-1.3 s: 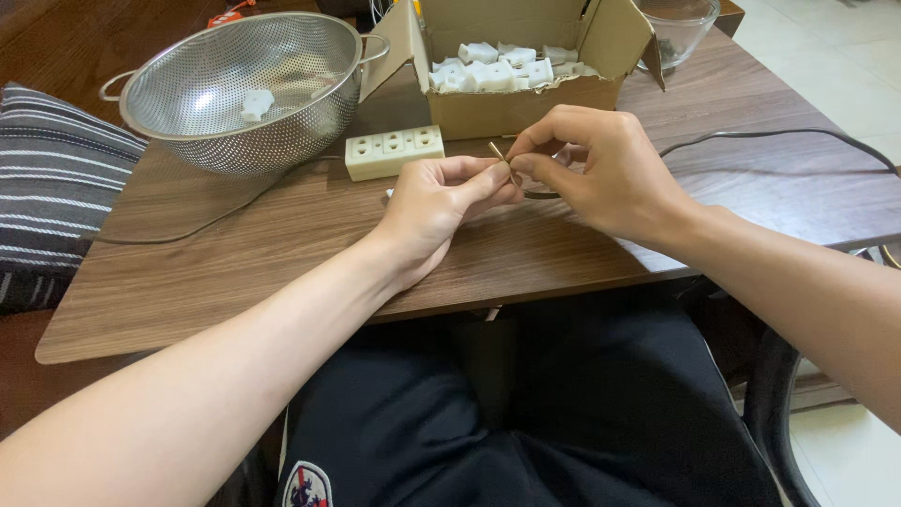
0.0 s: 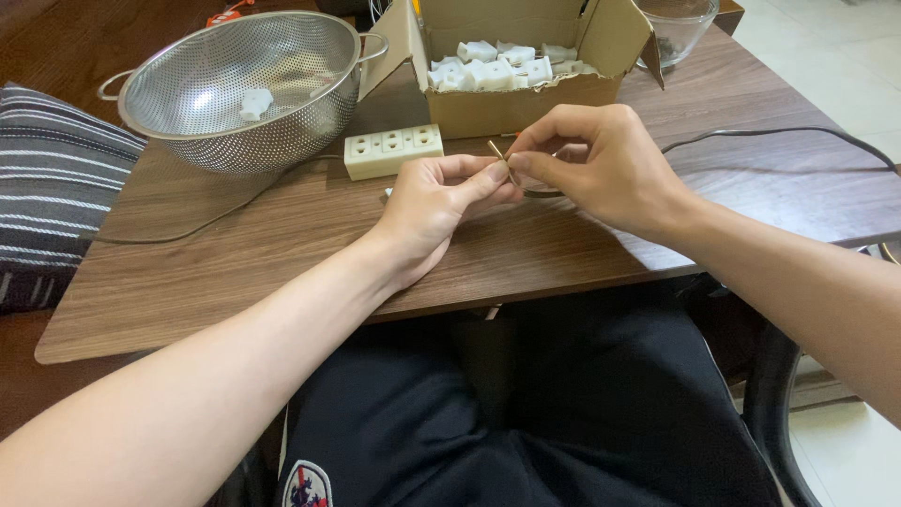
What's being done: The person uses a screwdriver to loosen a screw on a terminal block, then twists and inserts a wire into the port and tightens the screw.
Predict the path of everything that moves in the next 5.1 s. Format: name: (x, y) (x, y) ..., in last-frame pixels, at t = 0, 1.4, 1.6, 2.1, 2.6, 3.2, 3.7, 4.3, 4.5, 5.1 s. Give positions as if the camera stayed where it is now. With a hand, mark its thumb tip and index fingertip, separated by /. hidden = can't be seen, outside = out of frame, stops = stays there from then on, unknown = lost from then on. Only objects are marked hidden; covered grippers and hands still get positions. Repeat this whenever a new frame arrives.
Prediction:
dark power cord with brass plug pins: (666, 151) (670, 148) (667, 148) (582, 192) (610, 186) (639, 170) stops
orange screwdriver: hidden (519, 135) (519, 135) (576, 132) (585, 122) (593, 108) (589, 115) stops
left hand: (508, 166)/(510, 164) (509, 169)/(513, 166) (510, 168)/(513, 165) (506, 166)/(512, 168) (501, 157)/(510, 165) (493, 154)/(498, 168) (494, 155)/(500, 166) (495, 155)/(501, 168) stops
right hand: (518, 168)/(512, 155) (521, 164)/(518, 159) (520, 162)/(518, 160) (589, 128)/(597, 106) (603, 119)/(605, 118) (595, 73)/(630, 104) (584, 80)/(618, 112) (588, 78)/(621, 111) (585, 79)/(622, 111) (592, 95)/(609, 116)

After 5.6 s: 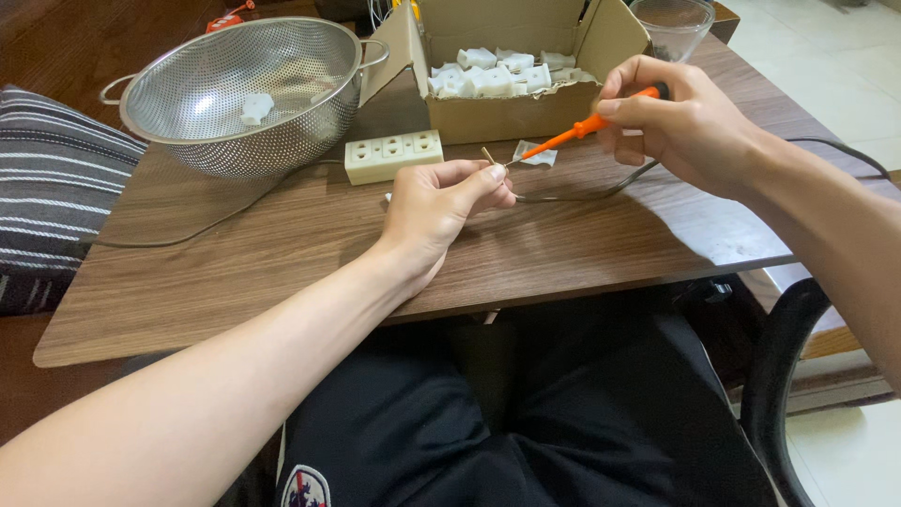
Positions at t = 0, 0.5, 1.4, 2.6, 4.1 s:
right hand: (597, 112)/(609, 104) (589, 95)/(613, 95) (594, 80)/(604, 84) (596, 65)/(615, 87) (588, 85)/(613, 81)

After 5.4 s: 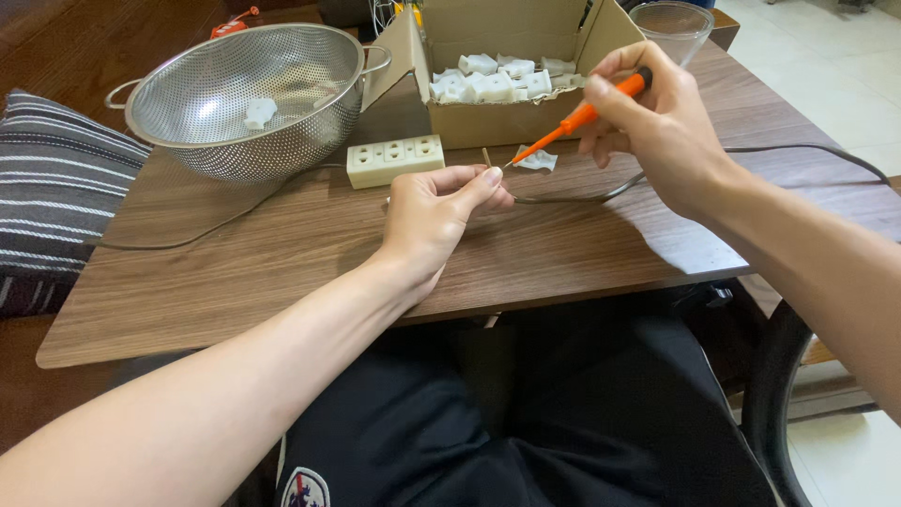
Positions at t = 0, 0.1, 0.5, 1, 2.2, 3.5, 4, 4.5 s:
dark power cord with brass plug pins: (632, 182) (631, 182) (631, 182) (631, 180) (626, 182) (662, 155) stops
orange screwdriver: (579, 118) (578, 117) (574, 122) (579, 124) (571, 126) (625, 133) stops
left hand: (502, 170)/(504, 181) (500, 170)/(502, 177) (501, 172)/(503, 178) (504, 174)/(505, 178) (499, 172)/(495, 174) (502, 167)/(497, 166) stops
right hand: (585, 82)/(600, 83) (585, 80)/(598, 86) (574, 107)/(589, 82) (583, 100)/(605, 90) (569, 106)/(596, 104) unknown

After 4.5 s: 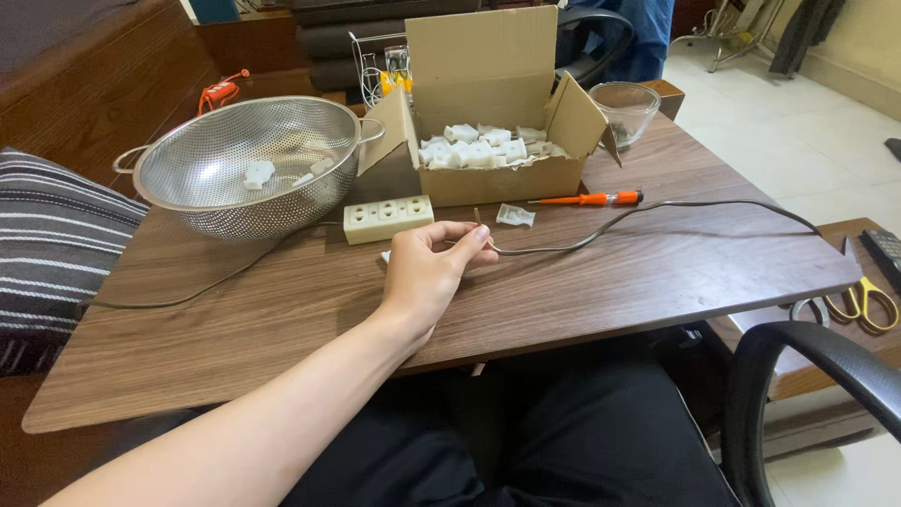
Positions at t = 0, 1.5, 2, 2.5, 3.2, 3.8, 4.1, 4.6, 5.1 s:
dark power cord with brass plug pins: (625, 215) (626, 214) (620, 217) (617, 220) (615, 239) (622, 235) (625, 227) stops
left hand: (486, 228)/(481, 227) (487, 227)/(483, 226) (488, 225)/(485, 222) (487, 228)/(484, 230) (484, 229)/(466, 201) (486, 223)/(483, 212) (485, 219)/(487, 212) (492, 228)/(494, 224) (498, 236)/(499, 228)

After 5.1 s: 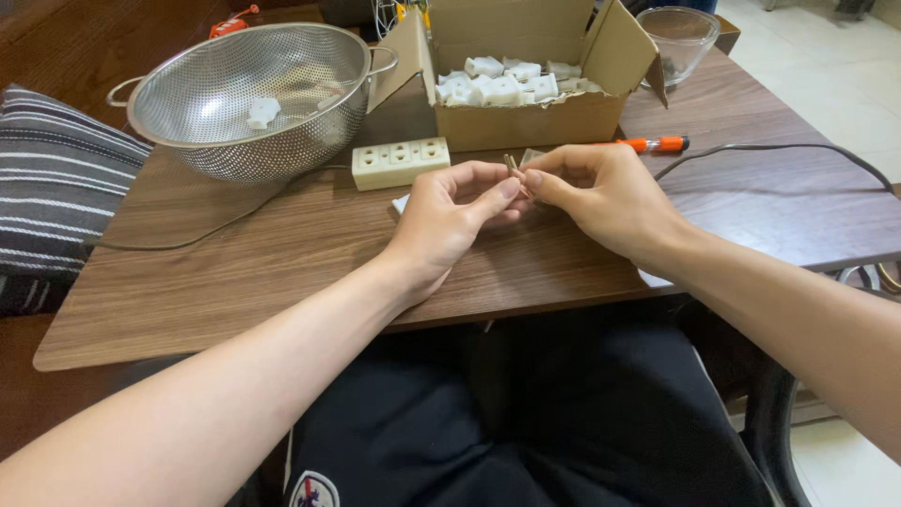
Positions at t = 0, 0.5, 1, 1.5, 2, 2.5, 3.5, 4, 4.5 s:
dark power cord with brass plug pins: (664, 170) (666, 172) (665, 170) (663, 181) (670, 179) (671, 181) (610, 199) (621, 188) (622, 196)
orange screwdriver: (633, 145) (633, 145) (633, 145) (633, 145) (633, 145) (633, 145) (635, 145) (603, 127) (581, 142)
left hand: (521, 179)/(522, 171) (519, 174)/(513, 163) (525, 180)/(522, 173) (508, 164)/(504, 156) (507, 167)/(502, 154) (507, 166)/(506, 154) (491, 161)/(499, 165) (473, 153)/(478, 154) (485, 158)/(495, 164)
right hand: (526, 175)/(517, 170) (532, 178)/(524, 170) (531, 190)/(522, 186) (522, 199)/(522, 187) (529, 188)/(523, 175) (526, 181)/(521, 165) (641, 151)/(638, 133) (612, 133)/(603, 128) (598, 125)/(575, 132)

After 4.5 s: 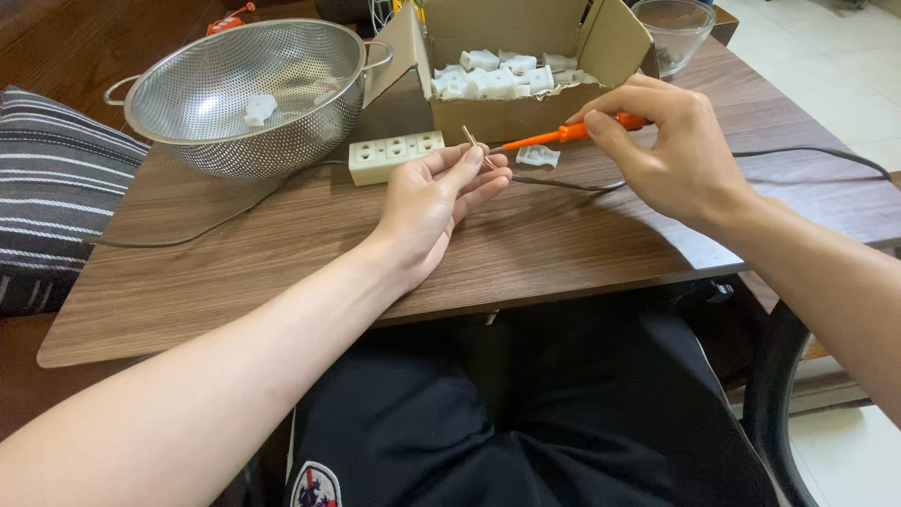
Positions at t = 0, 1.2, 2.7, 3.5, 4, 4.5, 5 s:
dark power cord with brass plug pins: (617, 184) (620, 188) (635, 183) (691, 147) (723, 141) (715, 145) (710, 148)
orange screwdriver: (574, 131) (572, 127) (618, 133) (573, 140) (573, 140) (573, 140) hidden
white plastic plug shell half: (402, 197) (402, 197) (402, 197) (402, 197) (428, 195) (459, 178) (471, 194)
left hand: (480, 150)/(490, 155) (483, 153)/(490, 157) (504, 165)/(505, 164) (427, 115)/(439, 115) (421, 206)/(426, 195) (455, 165)/(465, 169) (446, 163)/(457, 168)
right hand: (592, 113)/(569, 122) (597, 113)/(571, 112) (624, 133)/(627, 126) (559, 148)/(556, 150) (590, 120)/(586, 126) (584, 128)/(579, 134) (578, 138)/(573, 144)

